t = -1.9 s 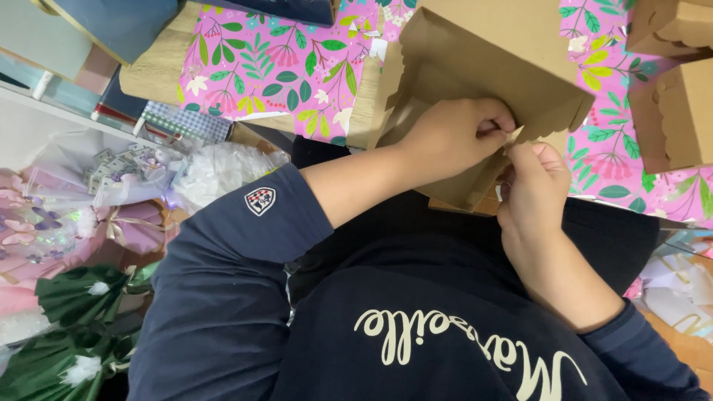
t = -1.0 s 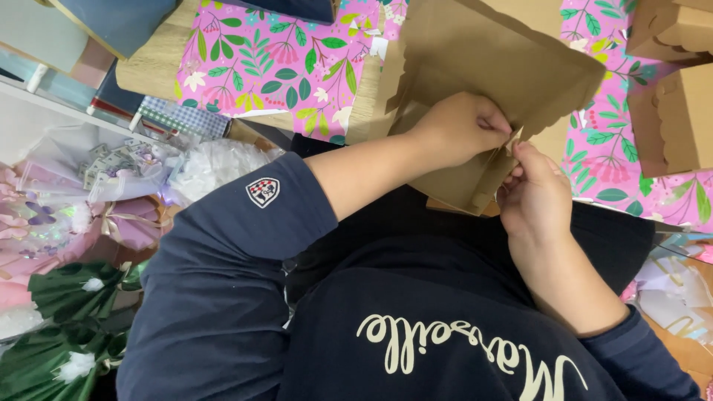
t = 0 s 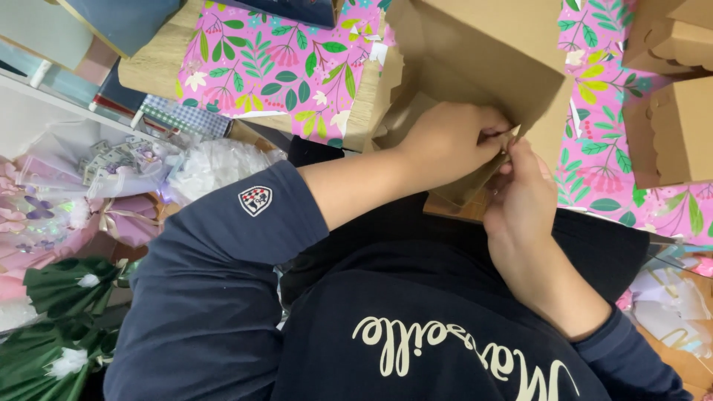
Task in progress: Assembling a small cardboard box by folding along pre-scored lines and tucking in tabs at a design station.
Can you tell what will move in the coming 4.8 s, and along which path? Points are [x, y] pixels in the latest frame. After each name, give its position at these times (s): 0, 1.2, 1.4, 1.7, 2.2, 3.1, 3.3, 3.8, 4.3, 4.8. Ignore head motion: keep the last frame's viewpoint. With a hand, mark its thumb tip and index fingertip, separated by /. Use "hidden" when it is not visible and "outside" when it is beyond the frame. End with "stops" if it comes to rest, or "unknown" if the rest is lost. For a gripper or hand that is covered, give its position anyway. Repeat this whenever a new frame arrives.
brown cardboard box with scalloped lid: [468, 95] [463, 80] [463, 73] [462, 73] [448, 90] [468, 81] [477, 86] [485, 108] [476, 85] [470, 63]
left hand: [501, 141]/[507, 132] [498, 125]/[463, 152] [490, 117]/[456, 147] [496, 118]/[459, 146] [506, 140]/[469, 153] [516, 157]/[502, 92] [527, 159]/[534, 117] [403, 126]/[388, 108] [395, 111]/[386, 113] [386, 93]/[392, 81]
right hand: [517, 137]/[515, 163] [519, 152]/[501, 165] [515, 147]/[498, 156] [513, 145]/[502, 154] [514, 134]/[501, 141] [455, 162]/[514, 112] [482, 157]/[531, 111] [567, 118]/[569, 98] [446, 147]/[432, 129] [475, 151]/[455, 145]

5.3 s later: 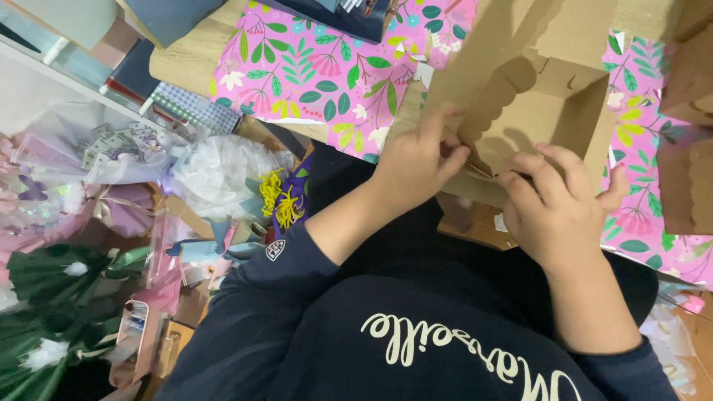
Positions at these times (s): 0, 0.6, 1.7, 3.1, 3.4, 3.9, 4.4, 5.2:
brown cardboard box with scalloped lid: [535, 102] [467, 118] [476, 138] [490, 107] [488, 100] [485, 100] [477, 119] [472, 94]
left hand: [464, 149]/[458, 118] [463, 174]/[455, 178] [509, 201]/[502, 165] [522, 122]/[527, 113] [516, 134]/[531, 116] [510, 132]/[523, 115] [512, 146]/[523, 131] [494, 137]/[502, 121]
right hand: [525, 178]/[508, 185] [491, 175]/[498, 190] [538, 158]/[539, 161] [546, 132]/[556, 134] [544, 128]/[553, 135] [537, 135]/[548, 135] [536, 143]/[541, 140] [510, 145]/[514, 142]

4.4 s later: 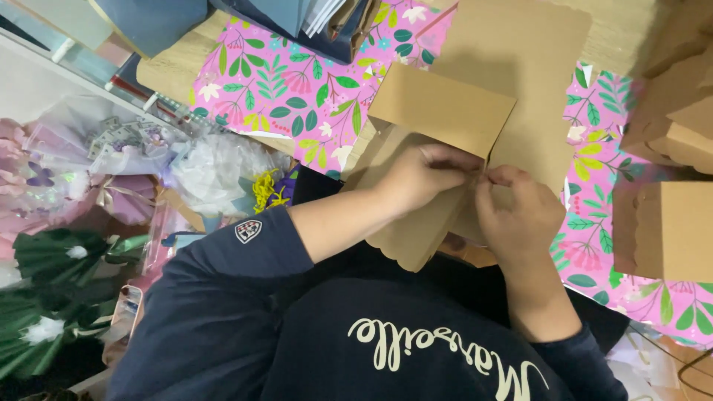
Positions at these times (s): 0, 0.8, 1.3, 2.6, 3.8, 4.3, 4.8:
brown cardboard box with scalloped lid: [435, 147] [428, 124] [433, 121] [430, 128] [428, 125] [429, 125] [402, 128]
left hand: [467, 176]/[479, 161] [448, 167]/[457, 151] [445, 166]/[448, 154] [449, 175]/[463, 169] [449, 175]/[447, 163] [444, 181]/[444, 177] [445, 163]/[422, 176]
right hand: [490, 175]/[491, 174] [462, 175]/[465, 174] [462, 179]/[466, 172] [460, 185]/[461, 179] [455, 179]/[469, 177] [450, 175]/[478, 168] [438, 183]/[457, 173]

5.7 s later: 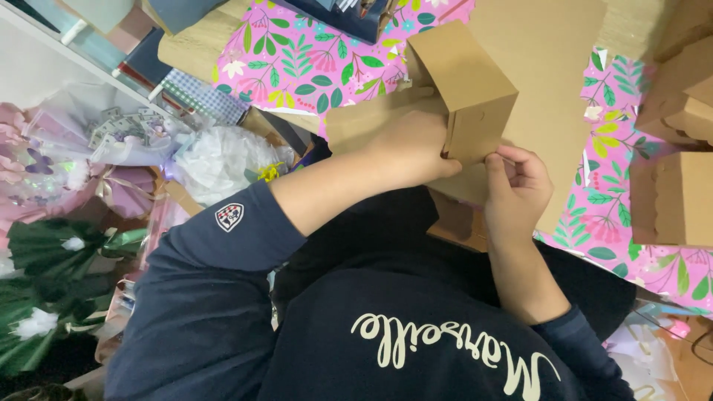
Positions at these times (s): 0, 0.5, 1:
brown cardboard box with scalloped lid: [440, 109] [444, 114] [444, 150]
left hand: [466, 148]/[441, 155] [482, 161]/[449, 168] [490, 156]/[505, 123]
right hand: [489, 156]/[498, 150] [473, 164]/[511, 139] [513, 153]/[541, 128]

